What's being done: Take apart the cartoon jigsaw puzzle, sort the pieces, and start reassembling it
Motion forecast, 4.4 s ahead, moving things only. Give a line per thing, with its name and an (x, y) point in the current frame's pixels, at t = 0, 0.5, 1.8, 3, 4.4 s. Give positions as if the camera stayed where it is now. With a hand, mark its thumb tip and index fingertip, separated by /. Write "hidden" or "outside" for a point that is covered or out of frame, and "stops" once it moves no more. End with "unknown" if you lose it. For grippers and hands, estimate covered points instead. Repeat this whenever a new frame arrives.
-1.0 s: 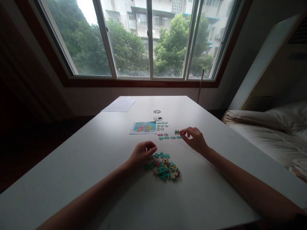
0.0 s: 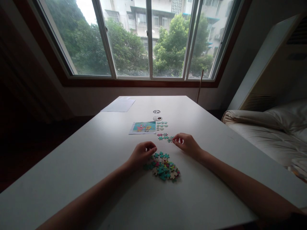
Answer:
teal and pink puzzle piece: (170, 139) (163, 145) (161, 142) stops
dark multicolored puzzle piece: hidden hidden hidden (167, 160) (164, 151)
left hand: (156, 148)/(156, 151) (154, 146)/(155, 148) (154, 151)/(158, 147) (159, 158)/(165, 158) (162, 154)/(163, 150)
right hand: (175, 141)/(174, 142) (169, 145)/(167, 144) (171, 163)/(165, 161) (172, 163)/(169, 162) (170, 152)/(169, 152)

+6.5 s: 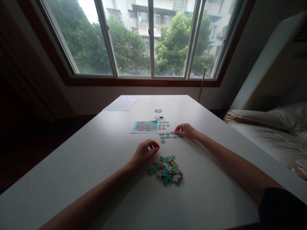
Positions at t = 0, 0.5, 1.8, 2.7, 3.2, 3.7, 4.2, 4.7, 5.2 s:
yellow and red puzzle piece: hidden hidden hidden (175, 161) (171, 157) (170, 153) (172, 150) (178, 141) (177, 141)
left hand: (157, 148)/(159, 149) (158, 148)/(159, 148) (159, 148)/(160, 149) (159, 148)/(161, 149) (170, 159)/(169, 161) (168, 154)/(166, 158) (166, 154)/(165, 156) (162, 151)/(162, 154) (162, 152)/(162, 155)
right hand: (175, 133)/(176, 133) (174, 134)/(174, 134) (177, 163)/(172, 161) (176, 164)/(176, 160) (173, 158)/(173, 156) (174, 155)/(173, 153) (177, 150)/(177, 150) (183, 143)/(181, 143) (182, 142)/(181, 142)

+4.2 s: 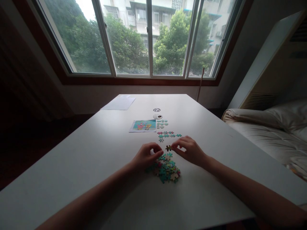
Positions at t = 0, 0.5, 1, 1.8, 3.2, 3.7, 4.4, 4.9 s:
yellow and red puzzle piece: (168, 148) (174, 139) (174, 139) (170, 141) stops
right hand: (174, 148)/(173, 149) (179, 141)/(178, 141) (179, 141)/(178, 141) (171, 142)/(171, 143) (172, 153)/(171, 154) (171, 152)/(170, 153) (171, 152)/(171, 150) (173, 150)/(172, 150)

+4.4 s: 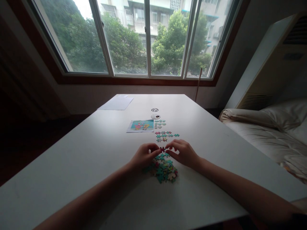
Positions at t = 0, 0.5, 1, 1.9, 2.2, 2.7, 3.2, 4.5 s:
pink puzzle piece: (162, 149) (163, 150) (172, 136) (174, 131) stops
teal puzzle piece: hidden hidden (167, 155) (167, 155) (167, 155) (167, 155) (166, 154) (162, 150)
right hand: (167, 152)/(167, 150) (169, 150)/(168, 150) (177, 138)/(176, 138) (176, 131)/(176, 131) (175, 131)/(174, 130) (174, 133)/(173, 132) (168, 157)/(166, 153) (166, 152)/(165, 150)

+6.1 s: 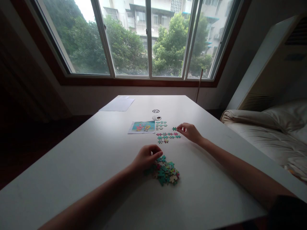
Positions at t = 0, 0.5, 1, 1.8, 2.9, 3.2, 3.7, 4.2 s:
teal puzzle piece: (175, 128) (171, 128) (171, 138) (183, 137) stops
teal puzzle piece: hidden hidden hidden hidden (172, 162) (171, 160) (169, 159) (167, 150)
left hand: (163, 153)/(161, 156) (161, 153)/(160, 156) (161, 153)/(161, 156) (161, 153)/(161, 156) (163, 152)/(161, 156) (162, 153)/(161, 156) (167, 159)/(166, 160) (165, 153)/(165, 156)
right hand: (178, 130)/(177, 130) (174, 129)/(174, 129) (175, 139)/(175, 140) (186, 137)/(185, 136) (174, 164)/(171, 161) (176, 162)/(172, 159) (173, 160)/(172, 159) (169, 157)/(170, 154)

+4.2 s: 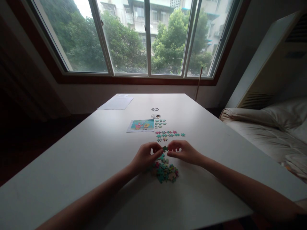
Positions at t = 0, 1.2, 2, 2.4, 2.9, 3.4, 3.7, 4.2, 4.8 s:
teal puzzle piece: (165, 148) (163, 147) (173, 137) (172, 136) (169, 124) stops
left hand: (163, 151)/(163, 154) (163, 151)/(161, 155) (159, 155)/(164, 156) (158, 154)/(162, 155) (163, 160)/(165, 155) (163, 159)/(166, 157) (163, 158)/(165, 157) (163, 159)/(165, 157) (161, 146)/(162, 146)
right hand: (167, 155)/(168, 152) (167, 151)/(169, 149) (178, 139)/(178, 139) (178, 138)/(177, 138) (171, 124)/(172, 124) (169, 123)/(169, 123) (168, 123)/(168, 123) (169, 141)/(168, 141) (168, 149)/(166, 148)

